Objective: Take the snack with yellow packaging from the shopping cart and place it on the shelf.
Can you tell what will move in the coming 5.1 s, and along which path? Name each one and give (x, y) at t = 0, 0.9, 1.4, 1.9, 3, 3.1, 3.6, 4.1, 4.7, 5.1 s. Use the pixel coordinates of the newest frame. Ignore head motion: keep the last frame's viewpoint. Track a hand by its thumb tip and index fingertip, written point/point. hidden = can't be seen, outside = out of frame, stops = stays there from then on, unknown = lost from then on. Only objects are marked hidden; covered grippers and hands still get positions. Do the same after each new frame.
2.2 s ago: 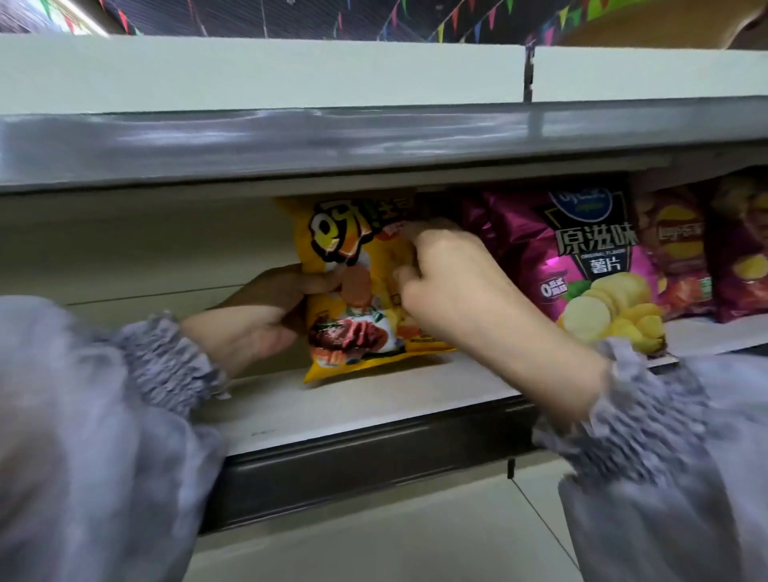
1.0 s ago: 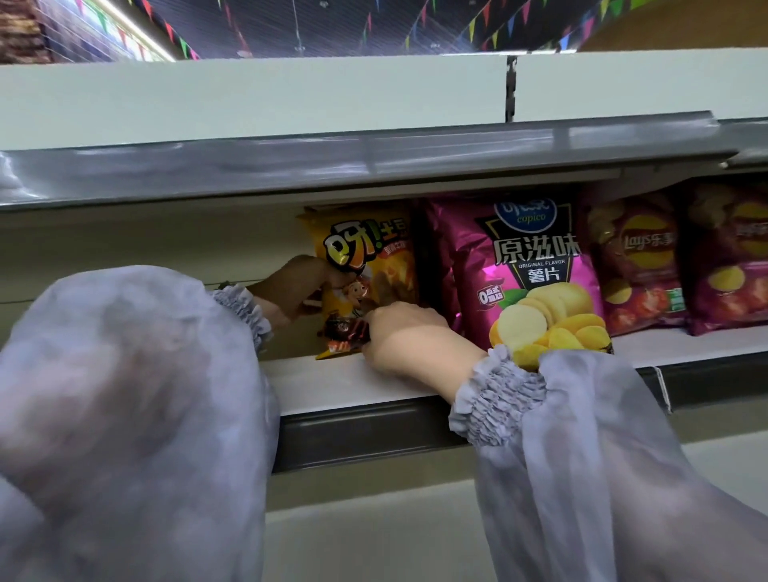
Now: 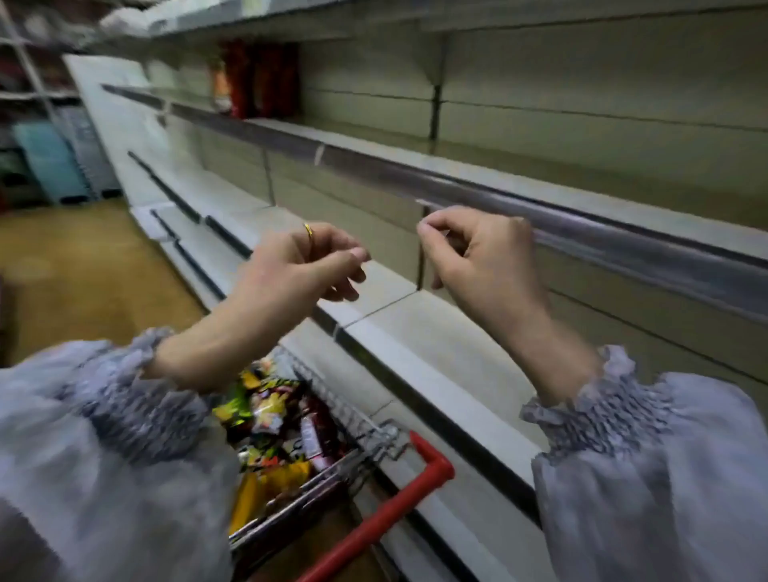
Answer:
yellow potato snack bag: (269, 490) (235, 518) (239, 387) (295, 272) (515, 190) (543, 188) (523, 212) (703, 175) outside outside
left hand: (347, 265)/(352, 272) (154, 442)/(156, 444) (217, 358)/(217, 372) (264, 235)/(307, 252) (353, 256)/(384, 338) (370, 267)/(374, 310) (482, 231)/(421, 208) (660, 173)/(635, 194) outside outside
right hand: (407, 229)/(398, 242) (251, 489)/(226, 481) (272, 367)/(249, 350) (354, 275)/(341, 226) (460, 212)/(459, 165) (478, 166)/(469, 154) (518, 140)/(495, 155) outside/(694, 191) outside outside

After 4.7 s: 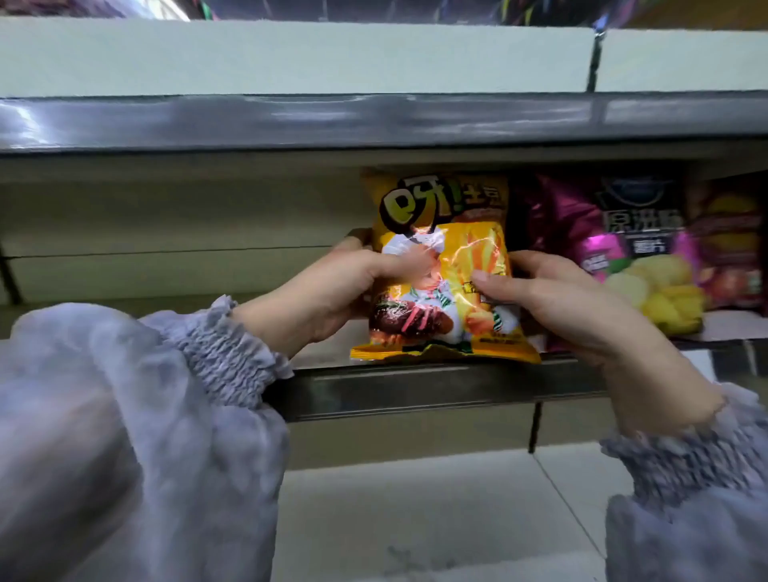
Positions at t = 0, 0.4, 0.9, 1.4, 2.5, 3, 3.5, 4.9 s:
yellow potato snack bag: (442, 269) (457, 257) (456, 259) (466, 247) hidden hidden hidden (475, 258)
left hand: (433, 273)/(415, 259) (459, 277)/(438, 248) (461, 287)/(458, 282) (448, 253)/(432, 245) unknown
right hand: (462, 280)/(464, 275) (491, 272)/(508, 253) (462, 282)/(470, 245) (448, 272)/(453, 219) unknown

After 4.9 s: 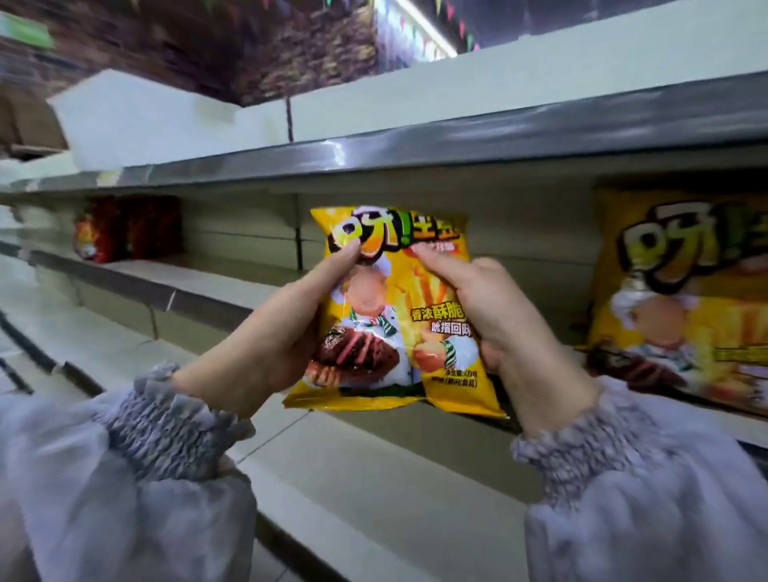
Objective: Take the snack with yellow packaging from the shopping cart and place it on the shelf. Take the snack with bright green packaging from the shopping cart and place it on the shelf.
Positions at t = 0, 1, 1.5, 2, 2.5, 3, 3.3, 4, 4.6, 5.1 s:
yellow potato snack bag: (394, 312) (529, 250) (537, 254) (536, 254) (544, 253) (538, 247) stops
left hand: (383, 259)/(405, 284) (535, 258)/(540, 253) (538, 264)/(541, 257) (547, 260)/(511, 211) (571, 269)/(568, 243) (505, 280)/(500, 293) (310, 346)/(317, 359) outside outside outside
right hand: (409, 254)/(403, 273) (479, 273)/(502, 268) (575, 284)/(610, 298) (555, 290)/(588, 276) (552, 291)/(575, 235) (510, 281)/(501, 286) (315, 319)/(308, 332) outside (2, 569)/(52, 522) (38, 571)/(40, 553)

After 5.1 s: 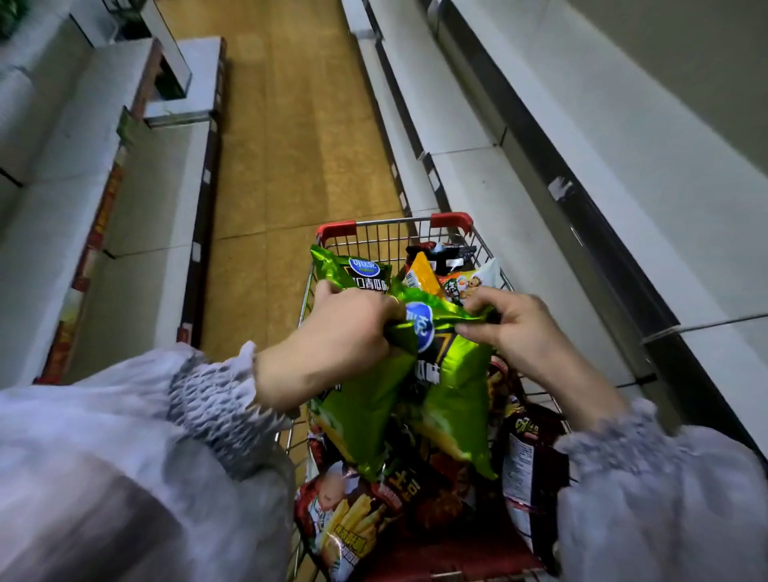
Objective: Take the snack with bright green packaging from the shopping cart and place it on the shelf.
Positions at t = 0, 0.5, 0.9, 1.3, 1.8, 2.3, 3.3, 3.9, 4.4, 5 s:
yellow potato snack bag: (422, 278) (422, 278) (412, 302) (415, 312) (474, 253) hidden hidden hidden hidden hidden
green cucumber chip bag: (360, 396) (380, 506) (370, 491) (398, 500) stops
green cucumber chip bag: (446, 378) (481, 480) stops
left hand: (405, 331)/(400, 318) (430, 418)/(418, 401) (416, 390)/(380, 401) (414, 355)/(392, 367) (418, 290)/(422, 317) (649, 222)/(587, 269) unknown
right hand: (450, 330)/(465, 322) (439, 378)/(433, 351) (425, 326)/(421, 318) (434, 331)/(425, 328) (526, 293)/(512, 280) outside unknown

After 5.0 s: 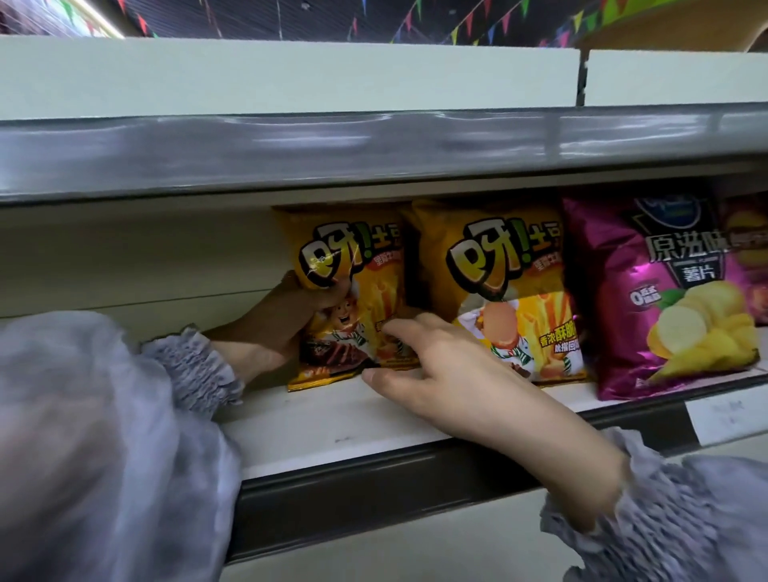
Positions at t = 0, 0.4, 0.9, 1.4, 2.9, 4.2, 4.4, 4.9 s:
left hand: (357, 281)/(352, 282) (361, 271)/(334, 272) (324, 245)/(357, 278) (330, 237)/(363, 272) unknown
right hand: (356, 358)/(368, 304) (364, 362)/(371, 315) (343, 393)/(344, 344) (336, 399)/(351, 359) unknown

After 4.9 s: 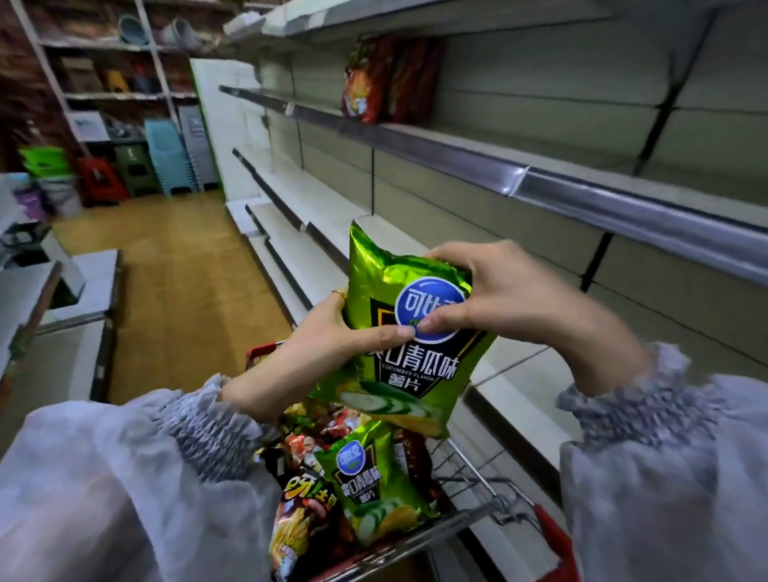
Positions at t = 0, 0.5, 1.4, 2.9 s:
green cucumber chip bag: (402, 340) outside outside outside
left hand: (416, 330)/(409, 298) outside outside outside
right hand: (418, 320)/(416, 264) outside outside outside

